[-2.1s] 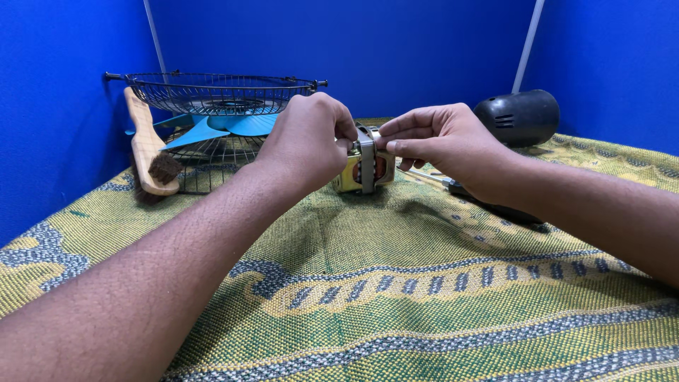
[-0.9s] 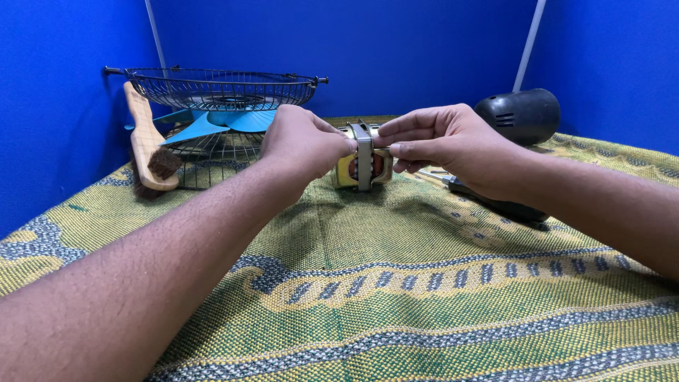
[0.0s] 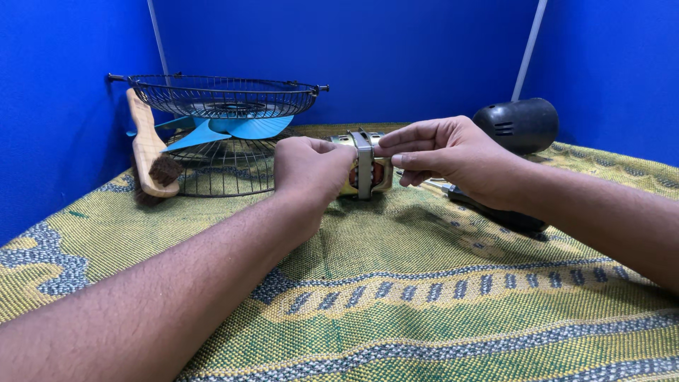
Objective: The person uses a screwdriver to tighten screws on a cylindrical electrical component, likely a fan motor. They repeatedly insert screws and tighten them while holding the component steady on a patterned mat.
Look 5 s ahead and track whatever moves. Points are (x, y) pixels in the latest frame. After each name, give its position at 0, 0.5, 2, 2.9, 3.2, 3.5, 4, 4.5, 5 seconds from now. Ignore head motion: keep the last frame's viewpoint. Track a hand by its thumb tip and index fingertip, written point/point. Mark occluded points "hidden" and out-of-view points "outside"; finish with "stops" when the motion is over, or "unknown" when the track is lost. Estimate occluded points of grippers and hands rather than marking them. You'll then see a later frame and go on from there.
black-handled screwdriver: (480, 205) (480, 205) (474, 126) (461, 146) (466, 143) (466, 148) (462, 147) stops
left hand: (349, 159)/(343, 162) (361, 160)/(350, 162) (334, 151)/(329, 149) (336, 150)/(328, 151) (336, 151)/(329, 152) (337, 150)/(330, 151) (339, 149)/(330, 151) (347, 153)/(329, 153) (346, 152)/(327, 155)
right hand: (398, 159)/(381, 146) (399, 145)/(384, 139) (510, 144)/(501, 122) (487, 169)/(483, 145) (498, 168)/(491, 141) (499, 169)/(493, 143) stops

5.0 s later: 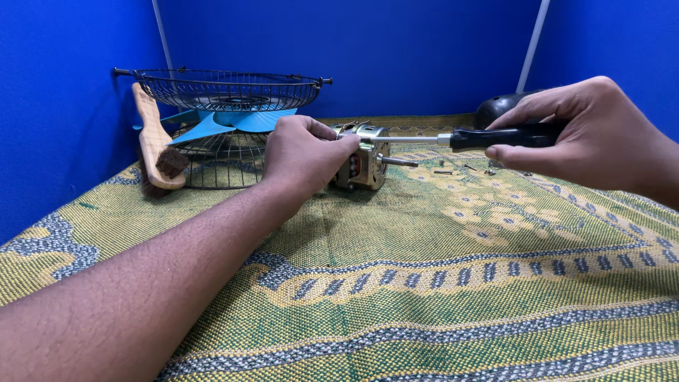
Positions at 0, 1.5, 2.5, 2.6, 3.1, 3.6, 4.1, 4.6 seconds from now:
left hand: (350, 144)/(331, 147) (353, 151)/(342, 144) (341, 138)/(336, 143) (341, 137)/(337, 142) (342, 143)/(341, 142) (342, 144)/(341, 143) (354, 162)/(344, 143) (344, 141)/(342, 146)
right hand: (504, 162)/(499, 137) (515, 158)/(507, 137) (520, 152)/(513, 130) (521, 147)/(514, 128) (519, 146)/(512, 135) (526, 155)/(519, 130) (526, 147)/(522, 132) (539, 128)/(531, 143)

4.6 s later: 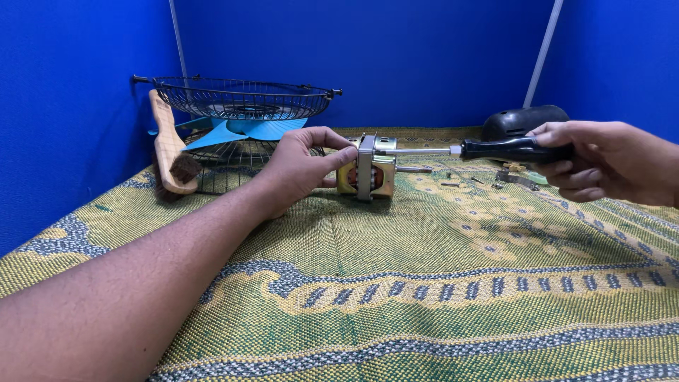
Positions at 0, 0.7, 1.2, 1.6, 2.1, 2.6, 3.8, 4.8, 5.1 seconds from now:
metal fan motor: (367, 168) (366, 166) (372, 148) stops
black-handled screwdriver: (477, 150) (471, 150) (458, 135) (460, 139) (460, 134) stops
left hand: (354, 151)/(351, 155) (367, 178)/(354, 147) (371, 160)/(359, 130) (365, 145)/(359, 137) (356, 137)/(356, 136) (360, 149)/(359, 143) (359, 134)/(347, 137) (358, 131)/(349, 135) (357, 143)/(353, 136)
right hand: (549, 141)/(541, 156) (518, 153)/(523, 162) (495, 137)/(498, 136) (515, 131)/(506, 142) (522, 116)/(509, 144) (529, 135)/(530, 139) (529, 130)/(522, 140) (528, 115)/(518, 147) (530, 127)/(515, 132)

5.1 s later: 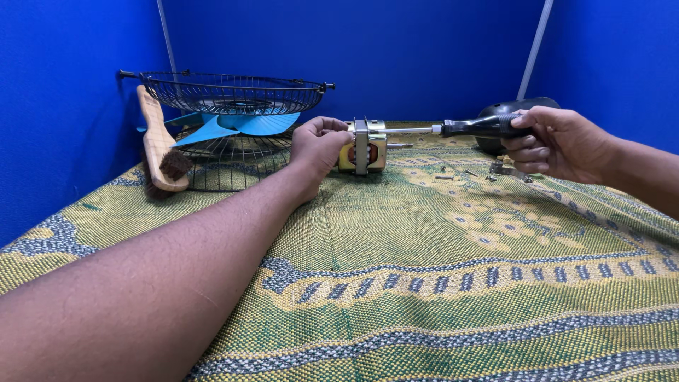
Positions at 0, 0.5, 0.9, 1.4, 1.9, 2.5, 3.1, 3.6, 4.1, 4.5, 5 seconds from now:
black-handled screwdriver: (451, 128) (451, 134) (450, 131) (449, 126) (450, 125) (448, 129) (449, 129) (450, 128) (447, 134) (443, 136) (435, 149)
left hand: (349, 139)/(346, 132) (352, 133)/(349, 132) (350, 134)/(350, 133) (349, 134)/(348, 132) (350, 134)/(349, 134) (347, 135)/(348, 133) (350, 135)/(349, 133) (349, 135)/(348, 133) (349, 135)/(348, 132) (345, 131)/(345, 128) (364, 152)/(350, 118)
right hand: (521, 123)/(506, 128) (510, 128)/(515, 143) (511, 122)/(513, 138) (511, 121)/(499, 130) (510, 120)/(496, 123) (500, 126)/(491, 123) (502, 128)/(489, 124) (500, 116)/(492, 132) (481, 137)/(475, 143) (480, 136)/(484, 155) (450, 150)/(444, 162)

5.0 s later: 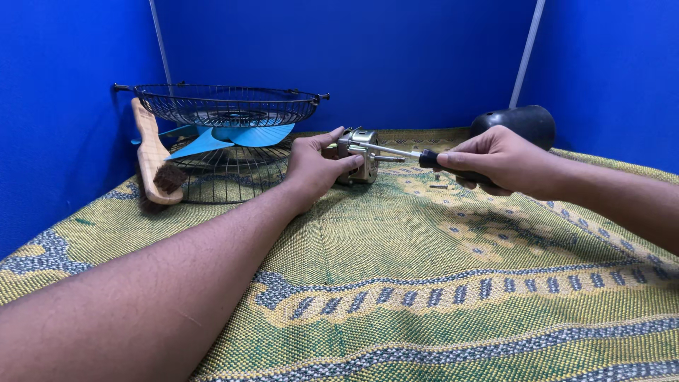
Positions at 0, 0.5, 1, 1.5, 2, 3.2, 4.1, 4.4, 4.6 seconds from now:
metal fan motor: (353, 156) (354, 156) (357, 156) (358, 157) (360, 160) (364, 164) stops
black-handled screwdriver: (430, 158) (430, 149) (439, 147) (472, 145) (496, 144) (467, 165) (442, 206) stops
left hand: (359, 162)/(345, 128) (359, 162)/(345, 128) (363, 162)/(348, 127) (364, 162)/(348, 127) (390, 147)/(342, 133) (379, 182)/(329, 142) stops
right hand: (444, 160)/(439, 171) (444, 159)/(439, 156) (452, 150)/(451, 155) (556, 20)/(555, 23) (482, 160)/(485, 163) (456, 182)/(461, 185) (532, 192)/(519, 180) (533, 191)/(526, 184) (539, 186)/(545, 185)

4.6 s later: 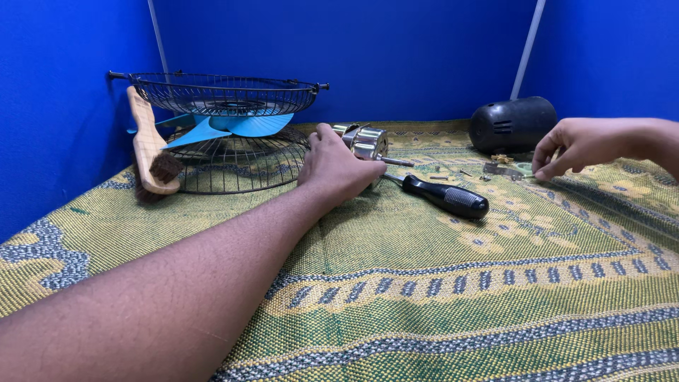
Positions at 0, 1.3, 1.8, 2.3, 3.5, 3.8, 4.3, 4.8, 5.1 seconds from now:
small metal screw: (529, 176) (431, 155) (427, 182) (420, 183) (406, 180) (411, 179) (406, 179) (408, 175) (403, 167)
left hand: (374, 173)/(323, 132) (424, 160)/(419, 152) (423, 187)/(415, 194) (417, 177)/(409, 186) (403, 179)/(392, 180) (401, 173)/(393, 183) (395, 168)/(393, 191) (393, 175)/(391, 182) (386, 169)/(386, 175)
right hand: (534, 177)/(540, 176) (452, 152)/(441, 151) (443, 184)/(430, 179) (433, 188)/(425, 184) (422, 184)/(414, 179) (423, 185)/(414, 179) (423, 183)/(415, 176) (421, 182)/(414, 175) (425, 198)/(415, 162)

